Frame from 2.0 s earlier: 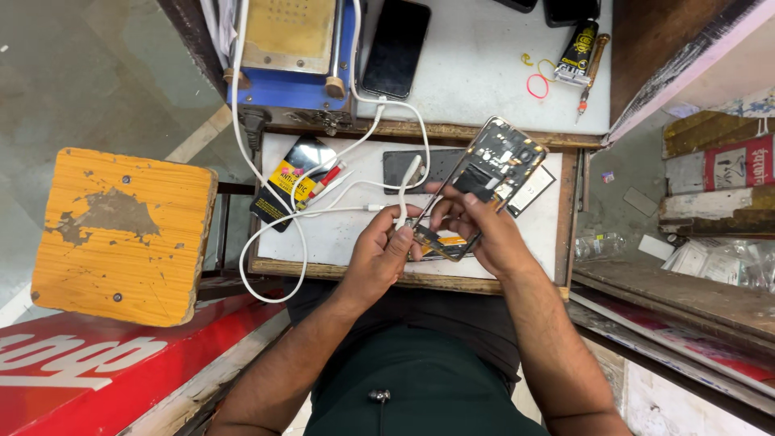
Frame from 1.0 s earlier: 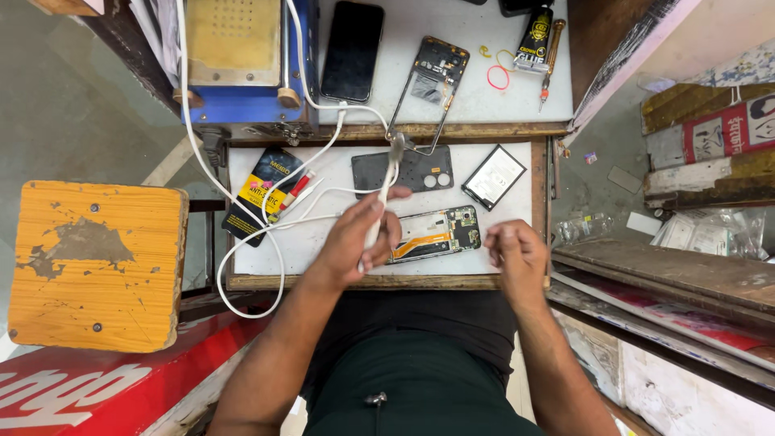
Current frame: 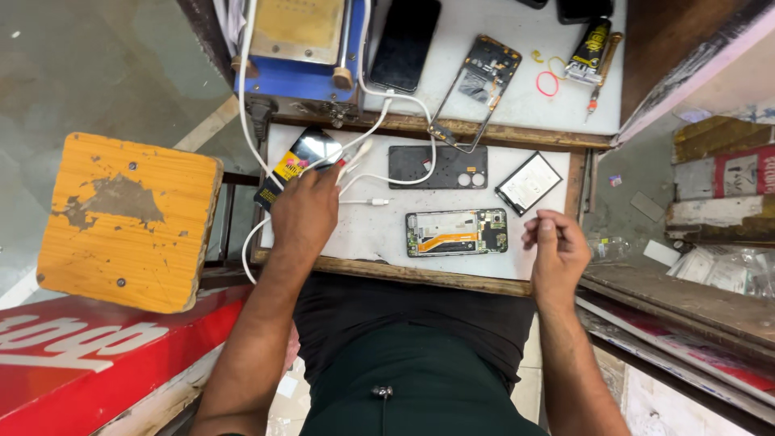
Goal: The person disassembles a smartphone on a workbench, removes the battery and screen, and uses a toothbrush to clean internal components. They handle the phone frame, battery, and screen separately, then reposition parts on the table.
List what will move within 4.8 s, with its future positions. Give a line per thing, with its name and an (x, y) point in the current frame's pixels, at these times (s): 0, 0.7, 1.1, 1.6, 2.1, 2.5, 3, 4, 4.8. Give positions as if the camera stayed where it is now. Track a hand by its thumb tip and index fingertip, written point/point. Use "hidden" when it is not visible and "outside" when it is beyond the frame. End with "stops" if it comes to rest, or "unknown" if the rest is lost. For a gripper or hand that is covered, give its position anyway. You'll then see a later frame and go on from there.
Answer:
metal tweezers: hidden hidden hidden (371, 215) (373, 217) (379, 217) (373, 220) (396, 229) hidden
left hand: (339, 190)/(336, 165) (335, 180)/(334, 167) (344, 167)/(339, 164) (366, 217)/(379, 204) (392, 208)/(393, 215) (394, 209)/(393, 214) (389, 212)/(388, 221) (400, 233)/(405, 219) (396, 240)/(406, 223)
right hand: (549, 219)/(540, 214) (520, 230)/(507, 234) (513, 221)/(503, 223) (507, 225)/(504, 223) unknown

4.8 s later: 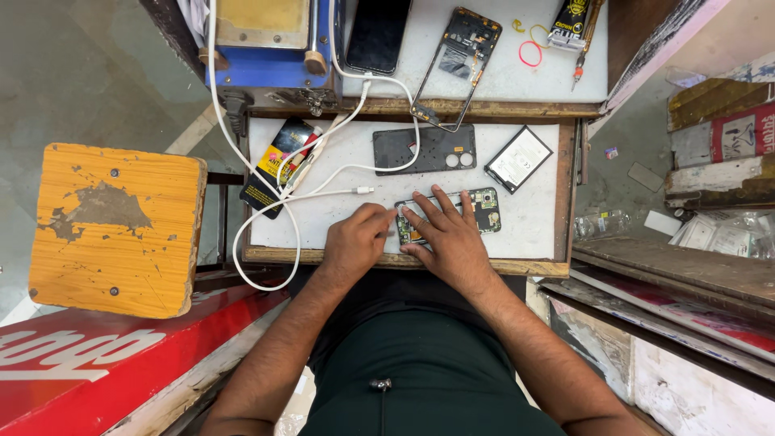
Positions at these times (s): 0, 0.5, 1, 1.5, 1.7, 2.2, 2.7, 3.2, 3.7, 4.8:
metal tweezers: hidden hidden hidden hidden hidden hidden hidden (385, 214) (369, 210) (331, 229)
left hand: (389, 228)/(397, 210) (390, 231)/(398, 209) (392, 234)/(398, 213) (388, 231)/(393, 205) (390, 236)/(398, 215) (391, 236)/(397, 210) (394, 232)/(397, 213) (387, 217)/(384, 211) (382, 210)/(380, 199) (333, 211)/(342, 213)

